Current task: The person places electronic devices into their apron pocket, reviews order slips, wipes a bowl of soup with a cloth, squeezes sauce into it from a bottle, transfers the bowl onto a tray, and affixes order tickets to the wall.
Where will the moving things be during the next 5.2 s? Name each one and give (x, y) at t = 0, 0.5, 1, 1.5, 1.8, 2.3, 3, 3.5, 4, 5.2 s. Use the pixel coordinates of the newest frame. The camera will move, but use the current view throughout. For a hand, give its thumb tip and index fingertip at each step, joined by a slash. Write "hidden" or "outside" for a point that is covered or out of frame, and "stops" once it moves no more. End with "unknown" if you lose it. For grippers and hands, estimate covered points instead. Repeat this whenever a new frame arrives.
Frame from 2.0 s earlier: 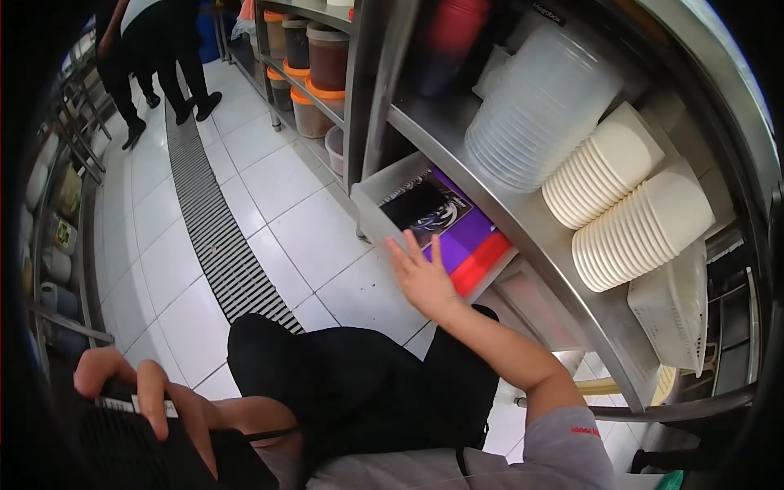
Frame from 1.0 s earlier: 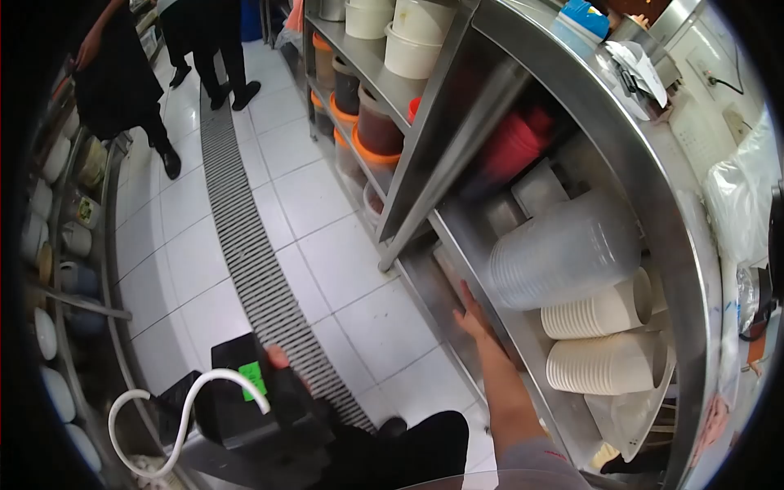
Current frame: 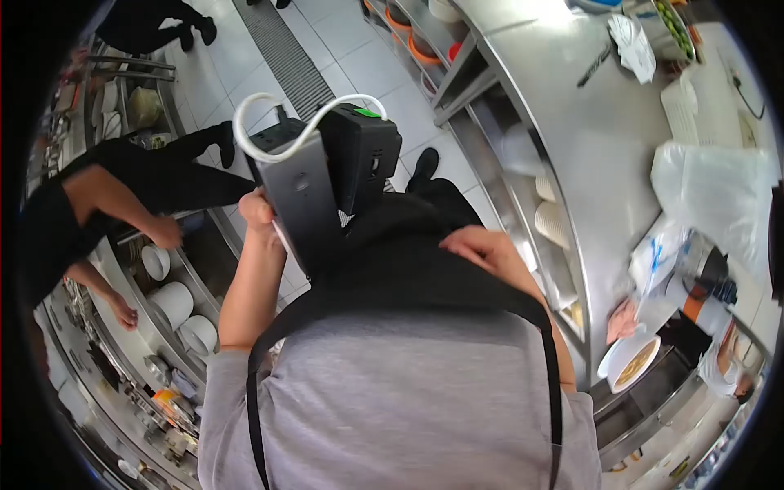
black power bank and device with white cable: (326, 178) (383, 50) (385, 52) (392, 100) (401, 100) (408, 105) (408, 106) (408, 92) (413, 110) (374, 122)
left hand: (255, 218)/(314, 147) (306, 71)/(378, 44) (353, 106)/(389, 45) (347, 144)/(395, 85) (363, 144)/(408, 88) (388, 148)/(403, 91) (396, 137)/(394, 90) (395, 130)/(387, 80) (393, 117)/(387, 106) (325, 134)/(323, 140)
right hand: (453, 249)/(447, 238) (433, 183)/(405, 163) (465, 102)/(461, 91) (432, 59)/(434, 52) (419, 51)/(422, 47) (420, 49)/(423, 44) (413, 64)/(412, 63) (417, 57)/(416, 55) (424, 82)/(420, 79) (368, 98)/(369, 94)

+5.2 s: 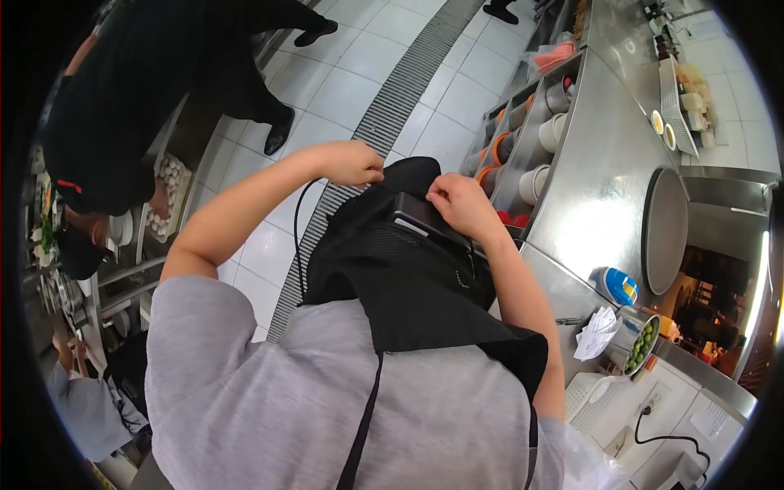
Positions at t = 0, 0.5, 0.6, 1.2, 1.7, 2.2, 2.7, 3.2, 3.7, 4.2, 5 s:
left hand: (384, 177)/(378, 176) (363, 217)/(366, 207) (358, 223)/(368, 202) (391, 188)/(378, 181) (320, 238)/(336, 221) (349, 193)/(352, 189) (412, 197)/(405, 174) (350, 215)/(348, 210) (367, 220)/(368, 216) (357, 237)/(350, 229) (349, 227)/(339, 227)
right hand: (432, 196)/(435, 193) (436, 186)/(440, 186) (438, 186)/(443, 186) (423, 190)/(426, 179) (422, 194)/(421, 188) (389, 195)/(392, 188) (398, 213)/(410, 203) (432, 196)/(428, 186) (418, 210)/(404, 206) (379, 222)/(364, 219) (432, 219)/(437, 214)

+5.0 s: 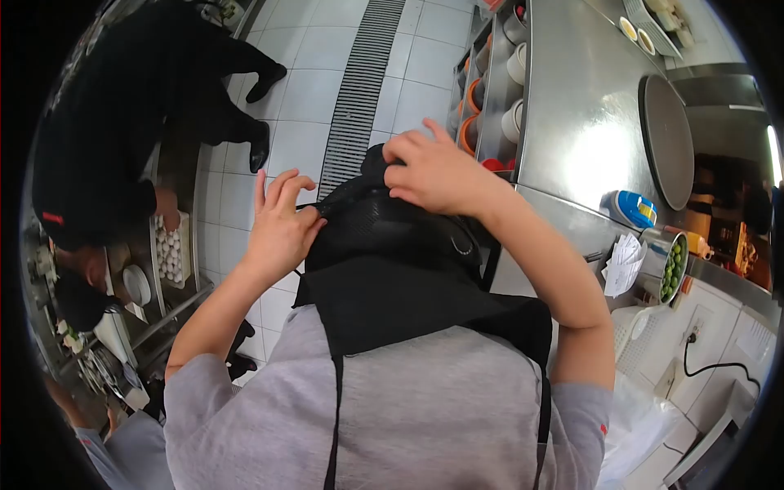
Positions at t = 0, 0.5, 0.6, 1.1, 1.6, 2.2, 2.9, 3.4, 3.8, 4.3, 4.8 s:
left hand: (320, 222)/(309, 225) (441, 199)/(450, 170) (448, 203)/(450, 187) (434, 184)/(429, 181) (452, 197)/(463, 184) outside/(575, 21) unknown
right hand: (399, 189)/(403, 182) (471, 231)/(474, 220) (471, 229)/(473, 220) (611, 373)/(629, 367) unknown

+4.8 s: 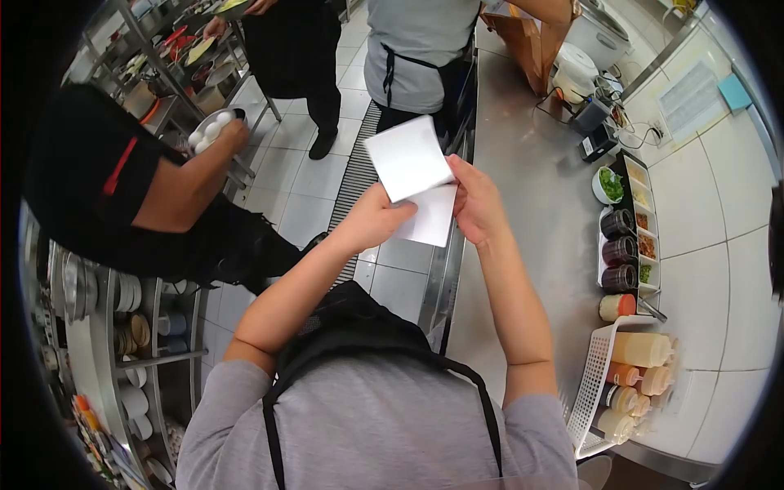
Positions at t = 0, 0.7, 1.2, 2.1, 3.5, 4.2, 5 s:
white order slip: (407, 158) (412, 184) (392, 169) (276, 95) outside outside outside
white order slip: (428, 216) (363, 212) (302, 180) (242, 161) (305, 40) (269, 30) outside
left hand: (411, 205)/(424, 195) (372, 175)/(388, 192) (290, 165)/(329, 139) (231, 163)/(241, 163) (304, 37)/(306, 41) (261, 26)/(261, 30) outside
right hand: (450, 160)/(435, 163) (396, 238)/(390, 216) (415, 171)/(410, 174) (290, 96)/(288, 96) outside outside outside

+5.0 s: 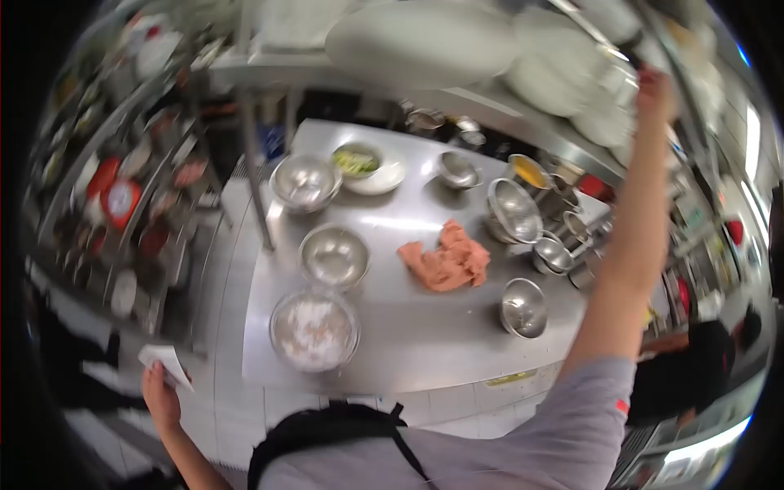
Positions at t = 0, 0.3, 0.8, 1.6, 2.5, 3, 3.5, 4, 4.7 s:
white order slip: (167, 365) (165, 442) outside (161, 388) (98, 408) hidden hidden hidden hidden
left hand: (151, 360)/(163, 359) (159, 437)/(170, 433) outside (159, 394)/(158, 389) (98, 408)/(99, 407) unknown
right hand: (658, 75)/(654, 71) (652, 92)/(632, 79) (318, 368)/(314, 361) (166, 351)/(159, 350) (94, 358)/(95, 357) unknown

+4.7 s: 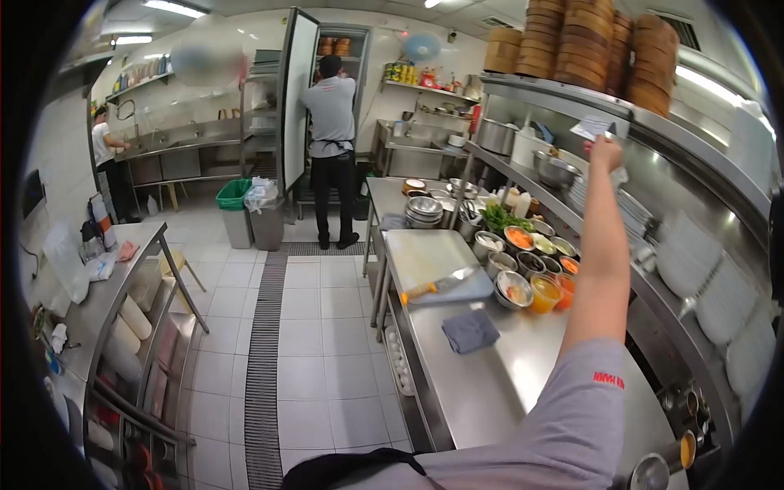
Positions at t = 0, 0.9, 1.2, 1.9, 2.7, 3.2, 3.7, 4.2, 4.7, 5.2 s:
pink cloth: (127, 251) (127, 251) (127, 251) (127, 251) (125, 253) (79, 334) hidden hidden hidden hidden
left hand: (288, 420)/(291, 424) outside outside unknown
right hand: (600, 133)/(594, 139) (181, 279)/(181, 279) (107, 376)/(111, 380) (73, 327)/(74, 326) (124, 258)/(123, 257) (75, 318)/(79, 321) unknown

